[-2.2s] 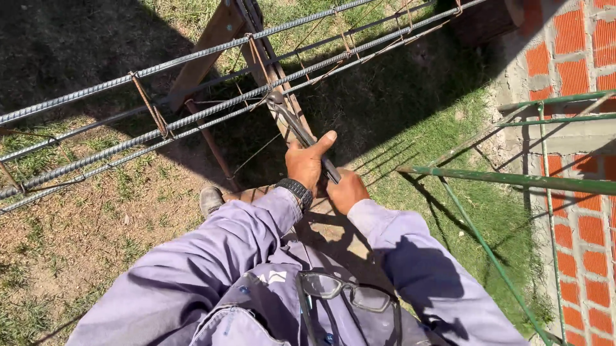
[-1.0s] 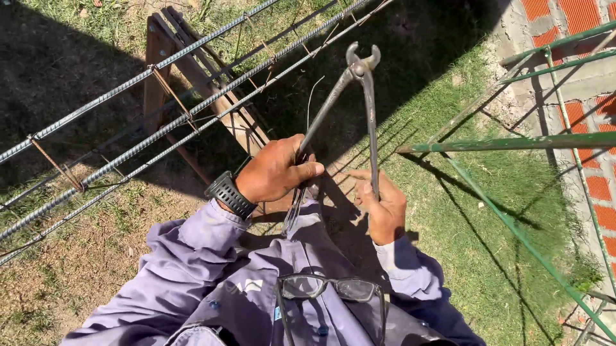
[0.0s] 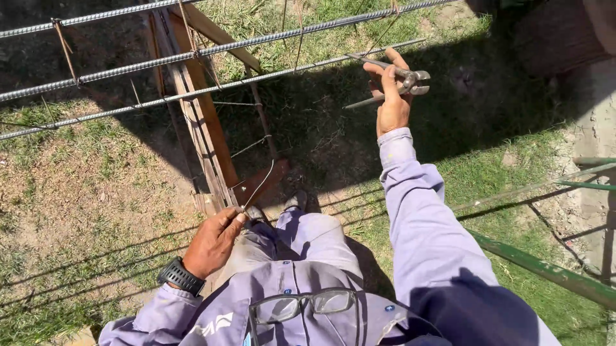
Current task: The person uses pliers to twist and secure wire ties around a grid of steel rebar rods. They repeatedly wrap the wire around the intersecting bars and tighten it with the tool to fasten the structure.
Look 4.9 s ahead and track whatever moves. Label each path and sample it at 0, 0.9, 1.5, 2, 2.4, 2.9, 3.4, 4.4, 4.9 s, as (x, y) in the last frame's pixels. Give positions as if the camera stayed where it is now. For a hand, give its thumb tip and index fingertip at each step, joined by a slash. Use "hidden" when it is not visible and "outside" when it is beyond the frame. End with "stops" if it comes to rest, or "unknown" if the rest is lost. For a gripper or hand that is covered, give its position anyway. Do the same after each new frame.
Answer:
long steel pliers: (395, 84) (332, 55) stops
bundle of tie wire: (241, 209) (352, 136) (349, 127) (282, 57) (288, 41) (282, 36) (290, 49) (298, 47) (299, 52)
left hand: (243, 213)/(242, 227) (345, 135)/(330, 167) (339, 130)/(323, 151) (287, 73)/(284, 56) (300, 41)/(300, 57) (302, 40)/(301, 50) (307, 49)/(304, 59) (303, 39)/(301, 56) (314, 51)/(305, 43)
right hand: (389, 63)/(388, 49) (373, 114)/(379, 116) (371, 107)/(377, 106) outside outside (301, 4)/(316, 5) (320, 61)/(328, 64) (291, 12)/(300, 19) (302, 11)/(304, 8)

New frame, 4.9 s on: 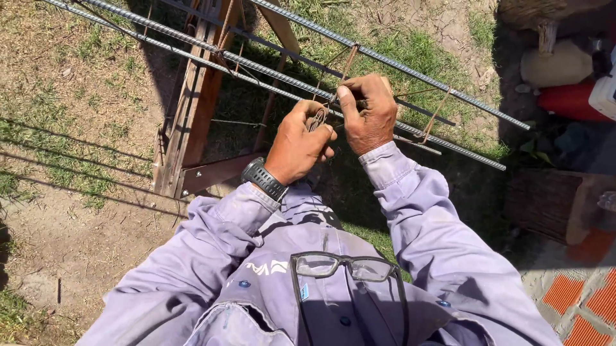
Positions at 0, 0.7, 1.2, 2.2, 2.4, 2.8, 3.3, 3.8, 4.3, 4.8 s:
long steel pliers: (353, 119) (353, 119) (353, 119) (353, 119) (353, 119) (353, 119) (353, 119) (353, 119) (363, 127) (520, 113)
bundle of tie wire: (317, 118) (334, 100) (334, 94) hidden hidden hidden (337, 46) (340, 50) (341, 50) (341, 56)
left hand: (330, 128)/(329, 113) (331, 88)/(337, 105) (346, 106)/(344, 95) (377, 109)/(370, 109) (376, 110)/(371, 114) (364, 128)/(360, 133) (350, 59)/(330, 76) (355, 72)/(340, 75) (348, 75)/(339, 75) (351, 77)/(335, 78)
right hand: (342, 89)/(346, 87) (332, 96)/(345, 92) (340, 99)/(351, 97) (321, 186)/(327, 169) (348, 116)/(353, 103) (323, 80)/(339, 89) (353, 91)/(365, 102) (350, 145)/(371, 123) (354, 129)/(364, 128) (467, 122)/(441, 124)

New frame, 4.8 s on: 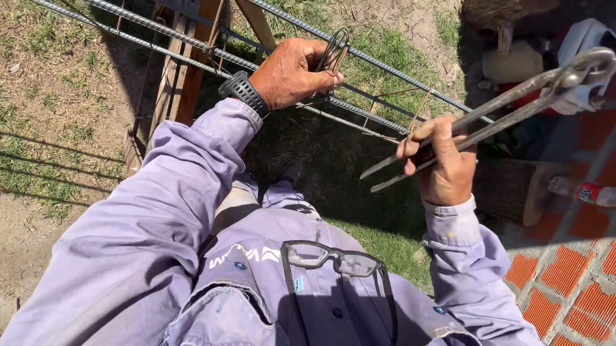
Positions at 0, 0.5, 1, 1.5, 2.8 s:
long steel pliers: (501, 113) (398, 140) (412, 104) (403, 85) (424, 84)
left hand: (342, 77)/(326, 78) (346, 74)/(313, 73) (346, 72)/(324, 77) (346, 72)/(313, 75) (333, 63)/(309, 64)
right hand: (454, 122)/(429, 123) (392, 157)/(378, 148) (428, 128)/(432, 76) (421, 83)/(407, 44) (483, 64)/(528, 64)

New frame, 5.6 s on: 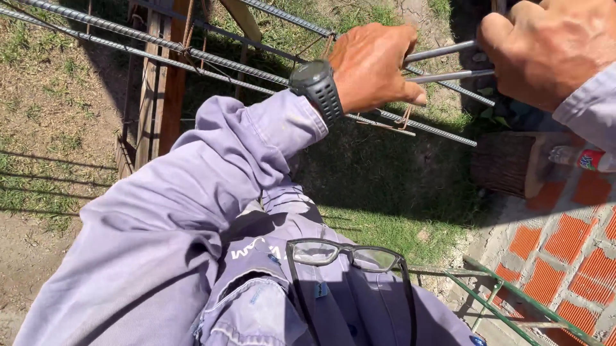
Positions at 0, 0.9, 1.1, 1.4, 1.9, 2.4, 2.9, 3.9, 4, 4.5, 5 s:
long steel pliers: (438, 64) (426, 115) (430, 112) (430, 100) (416, 88) (431, 101) (400, 127) (361, 212) (341, 218) (360, 204) (420, 133)
bundle of tie wire: hidden hidden hidden hidden hidden hidden hidden (336, 166) (328, 177) (249, 136) (223, 107)
left hand: (426, 106)/(401, 64) (398, 157)/(377, 137) (410, 140)/(401, 112) (434, 117)/(399, 106) (398, 146)/(375, 116) (417, 138)/(390, 120) (405, 160)/(380, 122) (343, 179)/(317, 160) (332, 186)/(308, 168) (251, 157)/(247, 149) (246, 113)/(242, 97)

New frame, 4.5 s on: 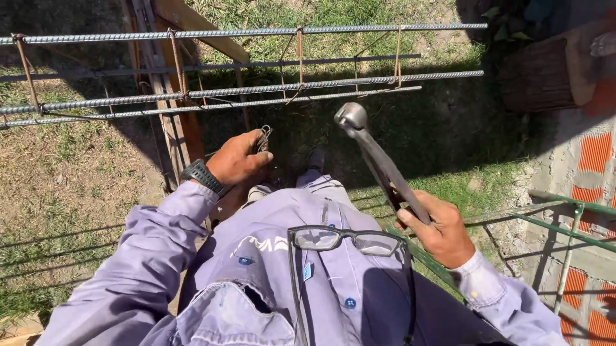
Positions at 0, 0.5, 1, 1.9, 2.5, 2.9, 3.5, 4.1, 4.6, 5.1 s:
long steel pliers: (380, 163) (407, 74) (323, 90) stops
bundle of tie wire: (262, 140) (226, 117) (239, 115) (304, 156) (331, 173) (406, 167) (382, 170) (362, 157) (368, 184) (395, 165)
left hand: (270, 158)/(265, 152) (246, 115)/(238, 104) (263, 121)/(258, 109) (294, 159)/(309, 168) (342, 153)/(340, 161) (405, 172)/(399, 192) (386, 154)/(379, 175) (368, 146)/(366, 159) (348, 174)/(346, 186) (403, 176)/(400, 183)
right hand: (400, 214)/(397, 190) (368, 64)/(368, 55) (271, 147)/(268, 116) (354, 158)/(345, 139) (394, 180)/(399, 176) (443, 145)/(448, 140) (440, 136)/(450, 130) (438, 99)/(448, 100) (448, 144)/(457, 135) (484, 90)/(487, 98)

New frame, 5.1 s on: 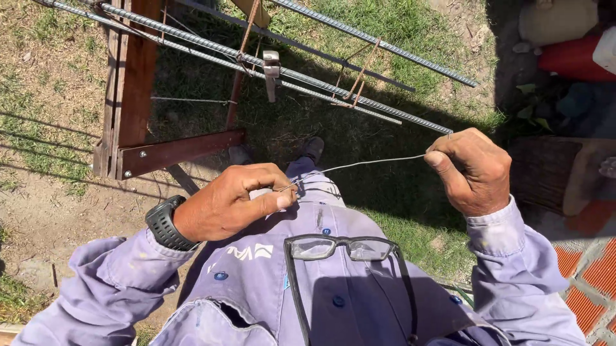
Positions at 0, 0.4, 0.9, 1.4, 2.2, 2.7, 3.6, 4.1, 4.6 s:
bundle of tie wire: (298, 183) (282, 141) (286, 207) (306, 157) (307, 119) (326, 103) (342, 99) stops
left hand: (290, 198)/(291, 204) (256, 116)/(271, 128) (269, 214)/(256, 230) (294, 162)/(300, 166) (297, 130)/(303, 125) (322, 110)/(325, 100) (344, 105)/(345, 98) (341, 105)/(342, 100) (349, 108)/(348, 87)
right hand: (432, 146)/(433, 156) (448, 143)/(441, 155) (419, 170)/(436, 169) (343, 144)/(336, 124) (352, 79)/(369, 112) (344, 104)/(372, 108) (361, 87)/(364, 100) (350, 83)/(360, 111) (354, 89)/(358, 110)

